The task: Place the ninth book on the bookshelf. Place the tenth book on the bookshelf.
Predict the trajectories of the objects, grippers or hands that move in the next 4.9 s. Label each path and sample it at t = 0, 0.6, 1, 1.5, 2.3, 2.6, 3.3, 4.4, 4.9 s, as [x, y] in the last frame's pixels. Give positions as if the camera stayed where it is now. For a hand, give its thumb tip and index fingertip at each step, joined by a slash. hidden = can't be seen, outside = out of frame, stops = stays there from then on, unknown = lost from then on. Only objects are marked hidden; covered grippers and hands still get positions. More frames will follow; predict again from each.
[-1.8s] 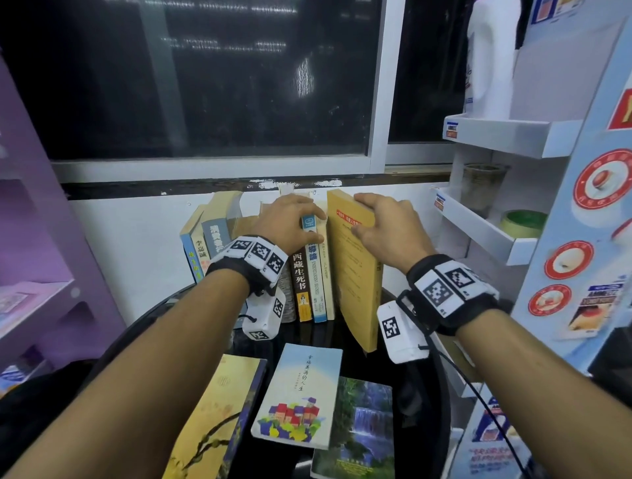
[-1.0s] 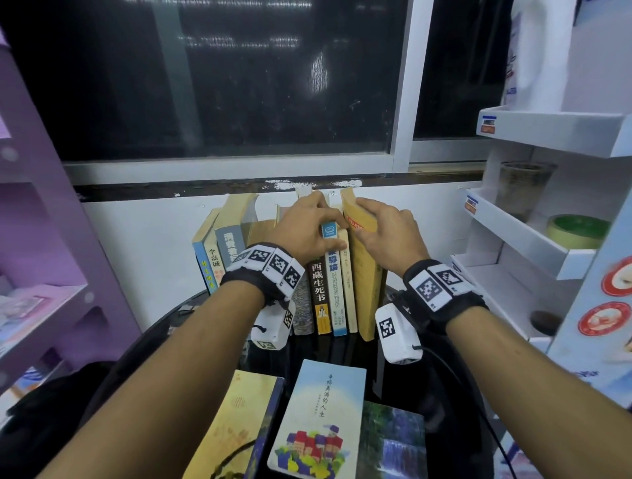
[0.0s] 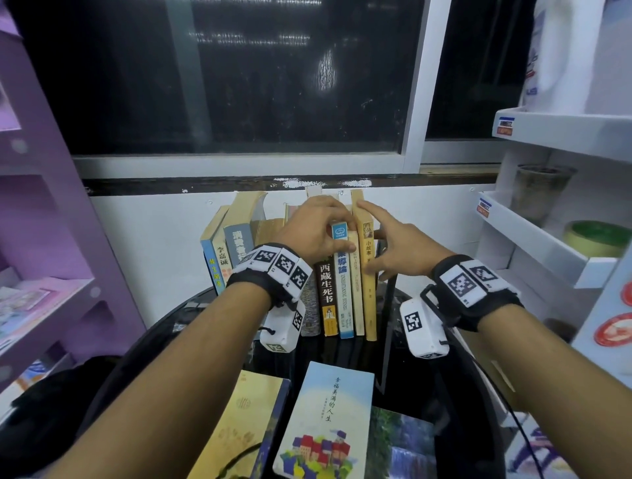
light blue book with colorful houses: [327, 422] [327, 422] [327, 422] [327, 422] [327, 422] [327, 422] [327, 422] [326, 402] [327, 385]
left hand: [356, 245]/[354, 227] [356, 245]/[353, 227] [356, 245]/[353, 227] [356, 245]/[351, 228] [355, 245]/[353, 229] [347, 249]/[350, 215] [341, 363]/[333, 325] [333, 369]/[314, 334] [335, 343]/[321, 315]
right hand: [363, 269]/[357, 202] [363, 275]/[359, 204] [360, 274]/[359, 205] [361, 274]/[360, 208] [356, 270]/[363, 203] [359, 279]/[363, 225] [342, 377]/[356, 345] [349, 383]/[353, 348] [348, 357]/[342, 328]

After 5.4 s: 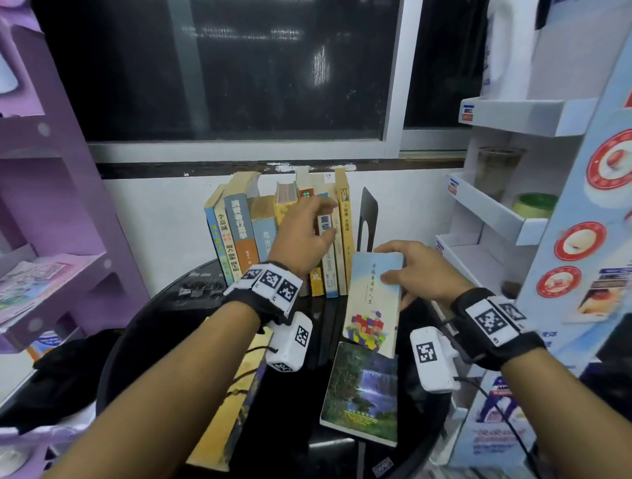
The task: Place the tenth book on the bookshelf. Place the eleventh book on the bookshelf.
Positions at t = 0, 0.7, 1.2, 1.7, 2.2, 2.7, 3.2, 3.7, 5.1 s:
light blue book with colorful houses: [373, 302] [365, 254] [360, 254] [354, 256] [353, 253] [352, 249] [355, 255] stops
green book with waterfall cover: [362, 392] [362, 392] [362, 392] [362, 392] [362, 392] [362, 392] [362, 392] [362, 392] [361, 367]
left hand: [336, 225]/[336, 202] [338, 216]/[337, 179] [335, 209]/[335, 181] [334, 209]/[334, 180] [334, 209]/[333, 179] [334, 209]/[334, 179] [331, 207]/[331, 181] [333, 257]/[334, 237] [361, 375]/[356, 324]
right hand: [383, 274]/[376, 256] [368, 240]/[365, 212] [355, 247]/[353, 218] [350, 270]/[347, 218] [352, 266]/[345, 220] [353, 262]/[351, 212] [361, 278]/[355, 255] [365, 326]/[366, 309] [374, 385]/[366, 333]

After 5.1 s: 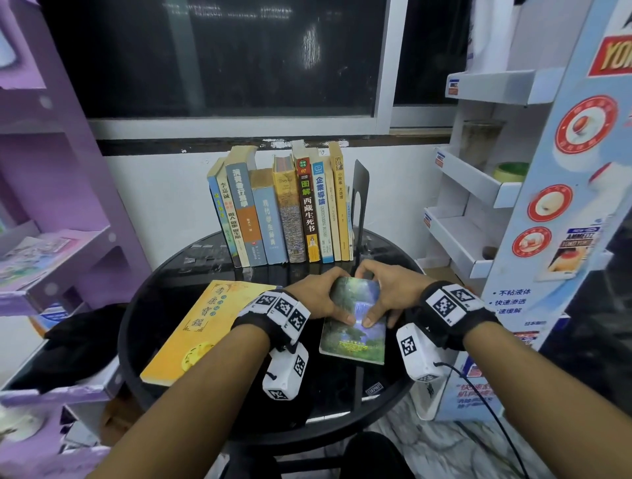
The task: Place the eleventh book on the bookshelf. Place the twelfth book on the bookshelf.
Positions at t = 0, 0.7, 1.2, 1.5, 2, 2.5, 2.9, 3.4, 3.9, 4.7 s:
green book with waterfall cover: [354, 319] [355, 264] [375, 236] [369, 224] [358, 219] [355, 225] stops
left hand: [355, 320]/[349, 280] [350, 253]/[341, 229] [347, 187]/[344, 159] [345, 186]/[343, 148] [340, 185]/[342, 145] [341, 184]/[342, 147] [340, 184]/[341, 147] [341, 184]/[341, 148] [341, 185]/[342, 146] [303, 195]/[308, 169]
right hand: [366, 327]/[359, 286] [367, 255]/[352, 225] [383, 229]/[375, 199] [374, 216]/[370, 188] [356, 216]/[355, 187] [353, 225]/[351, 198] [350, 237]/[347, 200] [349, 237]/[344, 201] [350, 239]/[345, 199] [355, 225]/[354, 194]

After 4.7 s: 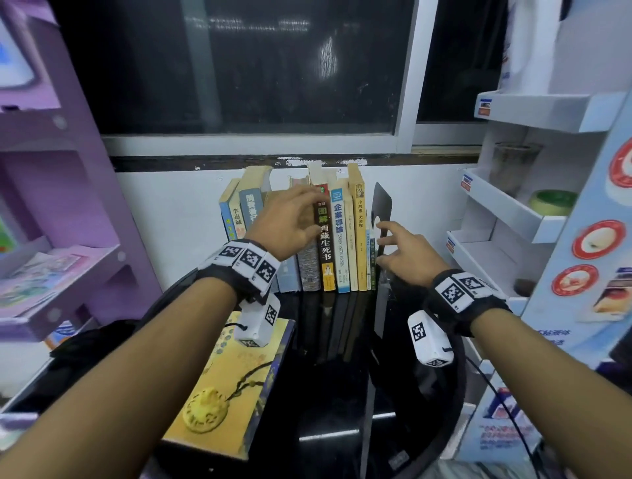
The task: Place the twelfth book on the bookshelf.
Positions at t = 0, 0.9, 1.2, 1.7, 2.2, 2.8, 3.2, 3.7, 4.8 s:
yellow book with dark blue spine: [230, 385] [235, 371] [237, 372] [237, 373] [236, 378] [246, 337] [267, 308] [340, 292] [430, 203]
left hand: [321, 227]/[327, 198] [228, 324]/[213, 303] [230, 337]/[215, 318] [231, 357]/[210, 324] [231, 361]/[212, 340] [235, 315]/[218, 292] [250, 279]/[240, 265] [330, 259]/[320, 236] [384, 233]/[368, 176]
right hand: [376, 258]/[375, 223] [262, 339]/[286, 324] [258, 342]/[285, 319] [255, 366]/[284, 337] [257, 371]/[278, 325] [267, 311]/[283, 276] [282, 275]/[294, 242] [361, 262]/[348, 210] [448, 180]/[452, 135]

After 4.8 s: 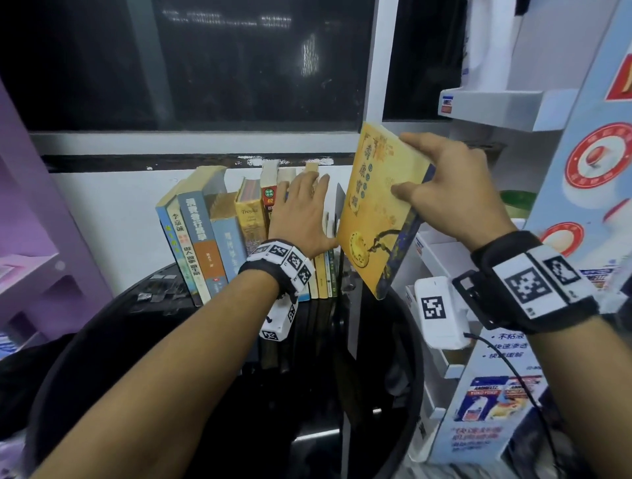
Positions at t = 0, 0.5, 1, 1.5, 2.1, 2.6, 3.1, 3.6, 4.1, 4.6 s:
yellow book with dark blue spine: [380, 207] [361, 186] [347, 183] [342, 184] [338, 221] [336, 228] [338, 232] [335, 231] [333, 237] [333, 238]
left hand: [341, 238]/[323, 177] [328, 240]/[314, 208] [326, 240]/[313, 205] [326, 242]/[315, 209] [331, 245]/[320, 203] [300, 227]/[284, 177] [305, 228]/[298, 182] [297, 230]/[291, 185] [293, 231]/[289, 185] [290, 226]/[290, 183]
right hand: [395, 183]/[399, 133] [376, 163]/[381, 115] [360, 167]/[367, 126] [353, 167]/[359, 131] [343, 200]/[340, 179] [336, 207]/[339, 179] [332, 196]/[325, 184] [335, 206]/[328, 181] [329, 197]/[316, 190] [328, 195]/[316, 185]

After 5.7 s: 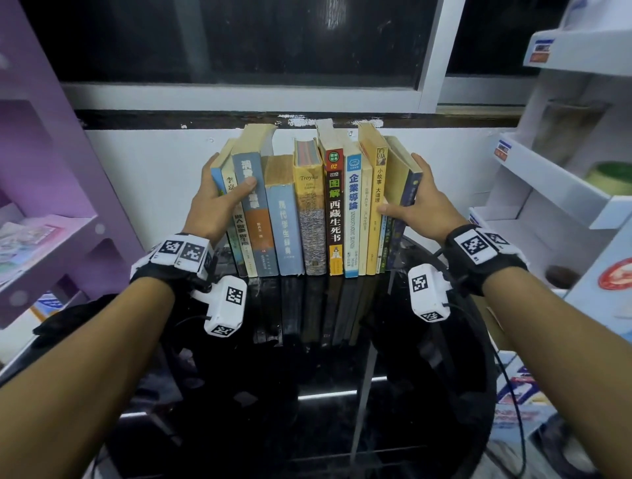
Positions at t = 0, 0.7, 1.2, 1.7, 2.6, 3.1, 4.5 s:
left hand: [252, 178]/[230, 158] [264, 193]/[235, 163] [255, 195]/[232, 160] [255, 194]/[230, 159] [254, 207]/[228, 166] [248, 222]/[227, 167] [250, 183]/[249, 136]
right hand: [378, 207]/[410, 156] [386, 208]/[406, 146] [392, 204]/[403, 148] [397, 210]/[405, 151] [392, 237]/[418, 164] [393, 234]/[398, 193] [252, 269]/[223, 234]

